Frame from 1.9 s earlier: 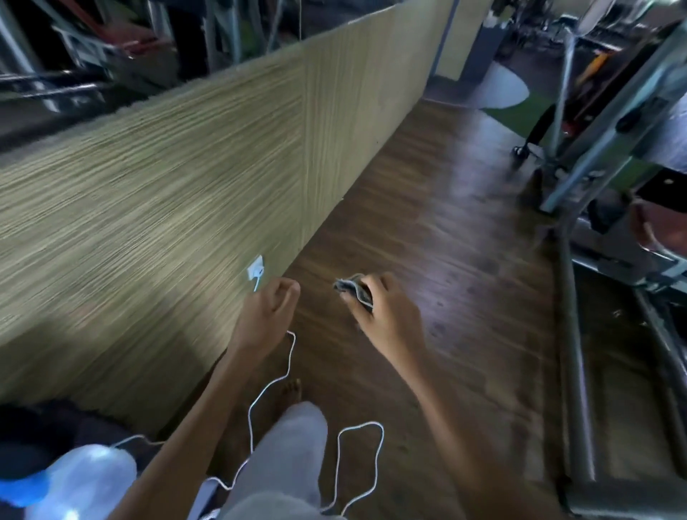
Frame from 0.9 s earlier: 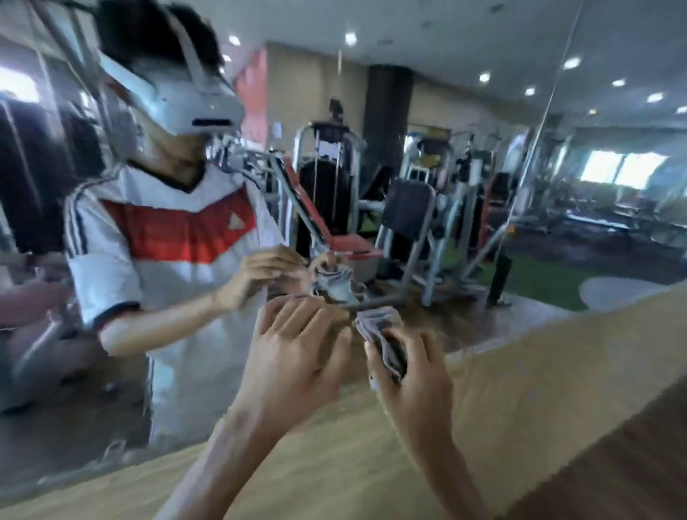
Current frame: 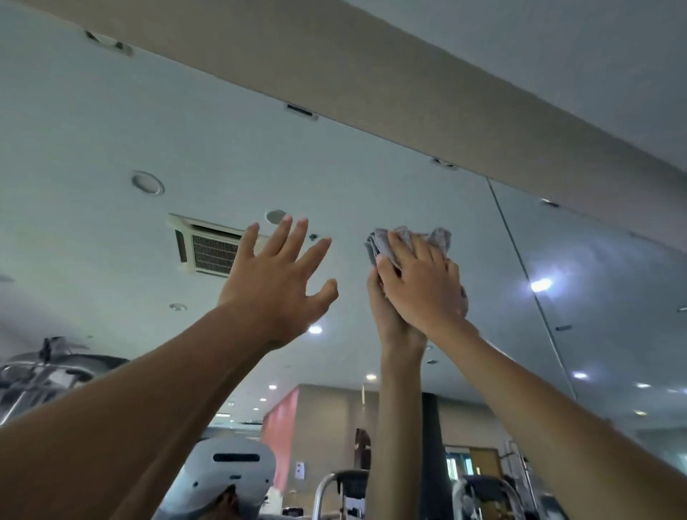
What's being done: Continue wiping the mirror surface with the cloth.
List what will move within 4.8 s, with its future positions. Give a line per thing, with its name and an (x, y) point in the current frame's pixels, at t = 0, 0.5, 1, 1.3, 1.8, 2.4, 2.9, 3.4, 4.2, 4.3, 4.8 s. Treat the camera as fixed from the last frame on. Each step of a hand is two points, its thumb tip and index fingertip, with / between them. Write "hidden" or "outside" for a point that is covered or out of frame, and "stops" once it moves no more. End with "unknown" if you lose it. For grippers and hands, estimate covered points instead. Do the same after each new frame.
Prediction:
gray cloth: (410, 244) (410, 240) (385, 233) (425, 272) (440, 301) (459, 266) (450, 274) (438, 298) (445, 364) (445, 320) (448, 340)
left hand: (333, 275)/(326, 228) (323, 290)/(320, 236) (313, 300)/(313, 246) (301, 330)/(305, 263) (308, 332)/(301, 274) (309, 336)/(296, 288) (302, 367)/(287, 311) (295, 383)/(281, 321) (285, 408)/(271, 340) (289, 424)/(270, 349) (285, 471)/(264, 380)
right hand: (386, 255)/(392, 227) (380, 235)/(390, 220) (364, 233)/(370, 208) (411, 280)/(415, 251) (434, 313)/(431, 277) (443, 268)/(451, 245) (427, 273)/(441, 247) (408, 293)/(417, 263) (442, 379)/(426, 337) (430, 324)/(430, 290) (427, 341)/(432, 306)

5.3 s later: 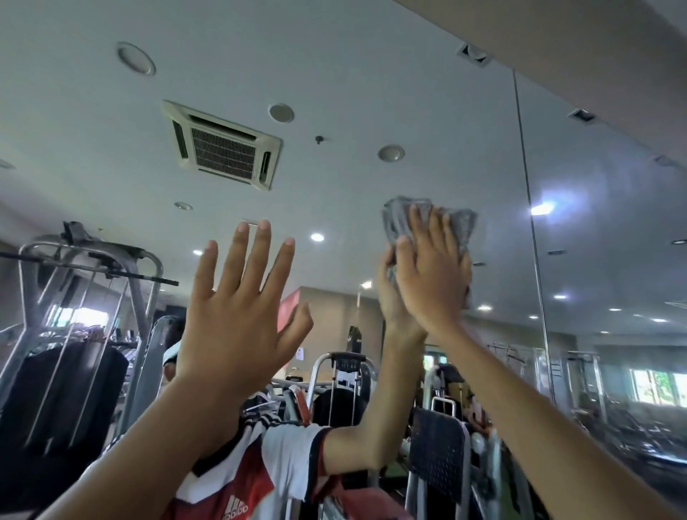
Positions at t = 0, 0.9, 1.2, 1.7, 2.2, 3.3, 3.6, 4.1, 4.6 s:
gray cloth: (430, 229) (453, 278) (447, 342) (454, 361) (461, 355) (423, 379) (447, 493) (463, 495) (484, 519)
left hand: (297, 299)/(278, 237) (306, 327)/(282, 257) (310, 346)/(282, 273) (303, 353)/(282, 281) (294, 404)/(273, 331) (279, 469)/(269, 394) (277, 471)/(266, 395) (279, 503)/(266, 425) outside/(263, 460)
right hand: (407, 234)/(416, 203) (431, 277)/(446, 246) (431, 359)/(430, 316) (434, 372)/(440, 332) (447, 359)/(460, 322) (403, 388)/(415, 348) outside/(431, 459) (447, 511)/(452, 453) outside/(480, 478)

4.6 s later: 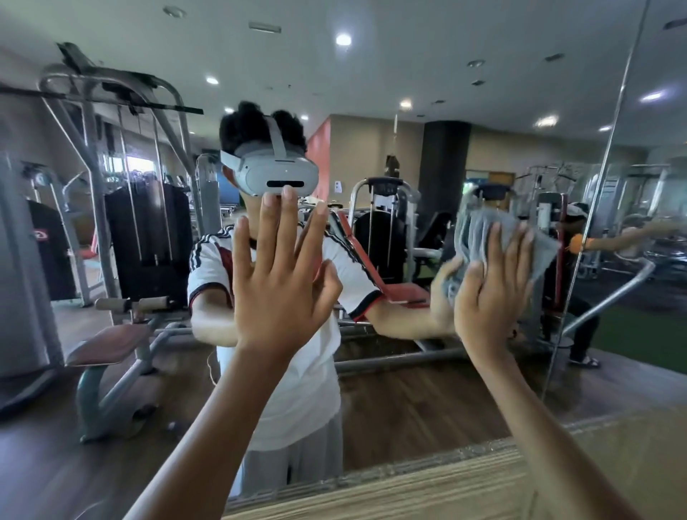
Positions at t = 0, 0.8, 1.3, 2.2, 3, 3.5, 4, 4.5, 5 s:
gray cloth: (502, 249) (438, 347) (446, 363) (419, 413) (462, 284) (461, 237) (468, 137) (476, 89) outside
left hand: (322, 257)/(310, 203) (331, 309)/(313, 262) (317, 357)/(307, 312) (314, 367)/(302, 323) (315, 363)/(300, 319) (327, 253)/(317, 201) (311, 160)/(302, 99) (310, 161)/(303, 85) (325, 1)/outside
right hand: (484, 257)/(505, 222) (421, 368)/(419, 330) (428, 379)/(428, 343) (401, 439)/(398, 403) (441, 295)/(461, 261) (440, 251)/(455, 213) (447, 153)/(463, 105) (457, 103)/(474, 47) outside

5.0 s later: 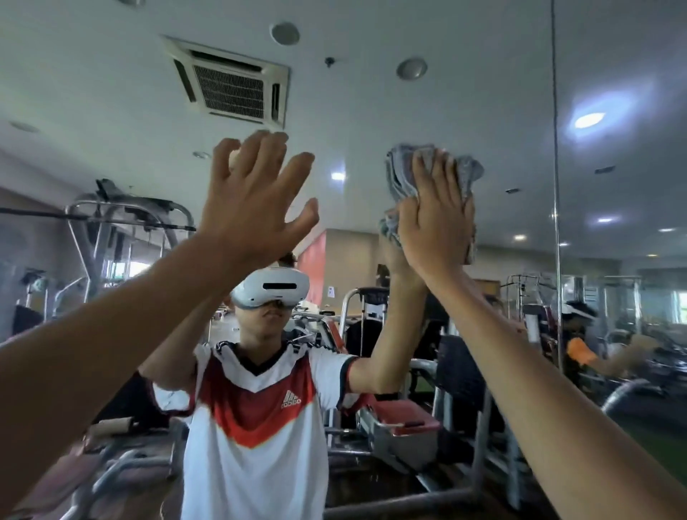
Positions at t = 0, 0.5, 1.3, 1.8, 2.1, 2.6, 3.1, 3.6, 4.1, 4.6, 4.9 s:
gray cloth: (432, 184) (441, 143) (414, 132) (425, 108) (361, 24) (373, 27) (374, 72) (376, 134) (363, 200) (370, 236) (303, 382)
left hand: (308, 199)/(296, 159) (308, 189)/(291, 123) (275, 129)/(266, 60) (269, 118)/(230, 36) (236, 132)/(216, 63) (209, 146)/(186, 82) (201, 174)/(178, 109) (195, 204)/(171, 139) (183, 256)/(164, 184) (181, 267)/(159, 198) (153, 339)/(138, 275)
right hand: (416, 192)/(424, 153) (427, 148)/(433, 106) (421, 152)/(399, 106) (430, 130)/(406, 88) (342, 32)/outside (349, 32)/outside (359, 80)/(369, 42) (364, 147)/(375, 104) (359, 219)/(354, 167) (347, 244)/(366, 202) (288, 410)/(279, 357)

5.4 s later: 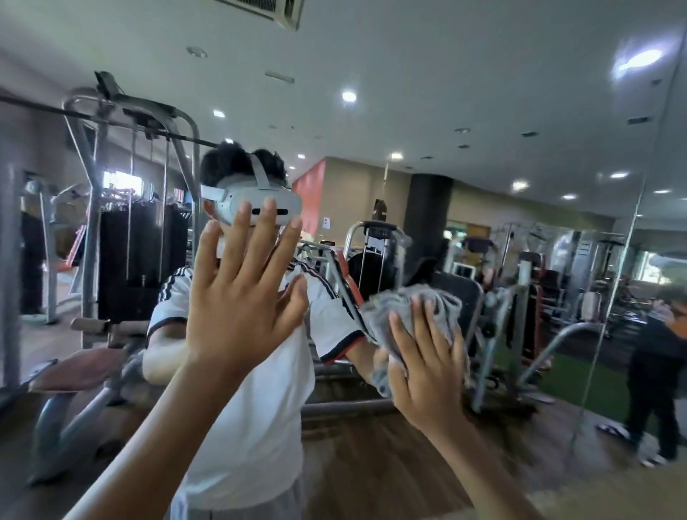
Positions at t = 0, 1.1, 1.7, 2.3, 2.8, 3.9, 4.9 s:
gray cloth: (413, 325) (445, 347) (458, 341) (388, 409) (364, 460) (424, 443) (442, 338)
left hand: (295, 271)/(283, 213) (285, 327)/(272, 273) (281, 326)/(269, 274) (282, 376)/(268, 326) (271, 415)/(258, 366) (273, 419)/(260, 370) (287, 323)/(273, 270)
right hand: (397, 347)/(396, 304) (432, 362)/(430, 322) (447, 345)/(468, 313) (359, 433)/(371, 389) (348, 488)/(344, 442) (402, 456)/(409, 413) (415, 347)/(432, 305)

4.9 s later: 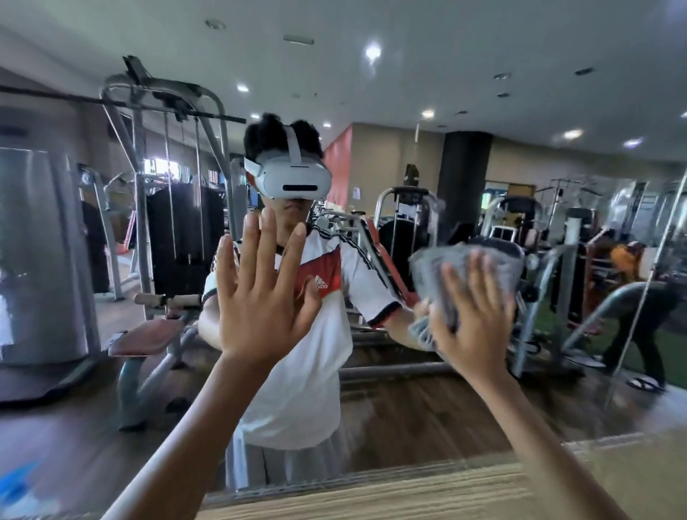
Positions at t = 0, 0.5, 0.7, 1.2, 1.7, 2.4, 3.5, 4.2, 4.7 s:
gray cloth: (462, 283) (456, 245) (455, 139) (436, 50) (429, 17) outside outside outside (252, 65)
left hand: (309, 272)/(293, 222) (312, 271)/(296, 226) (317, 187)/(298, 140) (293, 47)/outside (295, 45)/outside outside outside (168, 41)/outside (157, 57)/outside
right hand: (435, 293)/(452, 251) (437, 257)/(443, 215) (426, 144)/(454, 101) (407, 62)/outside (395, 32)/outside outside outside outside (246, 115)/(199, 51)

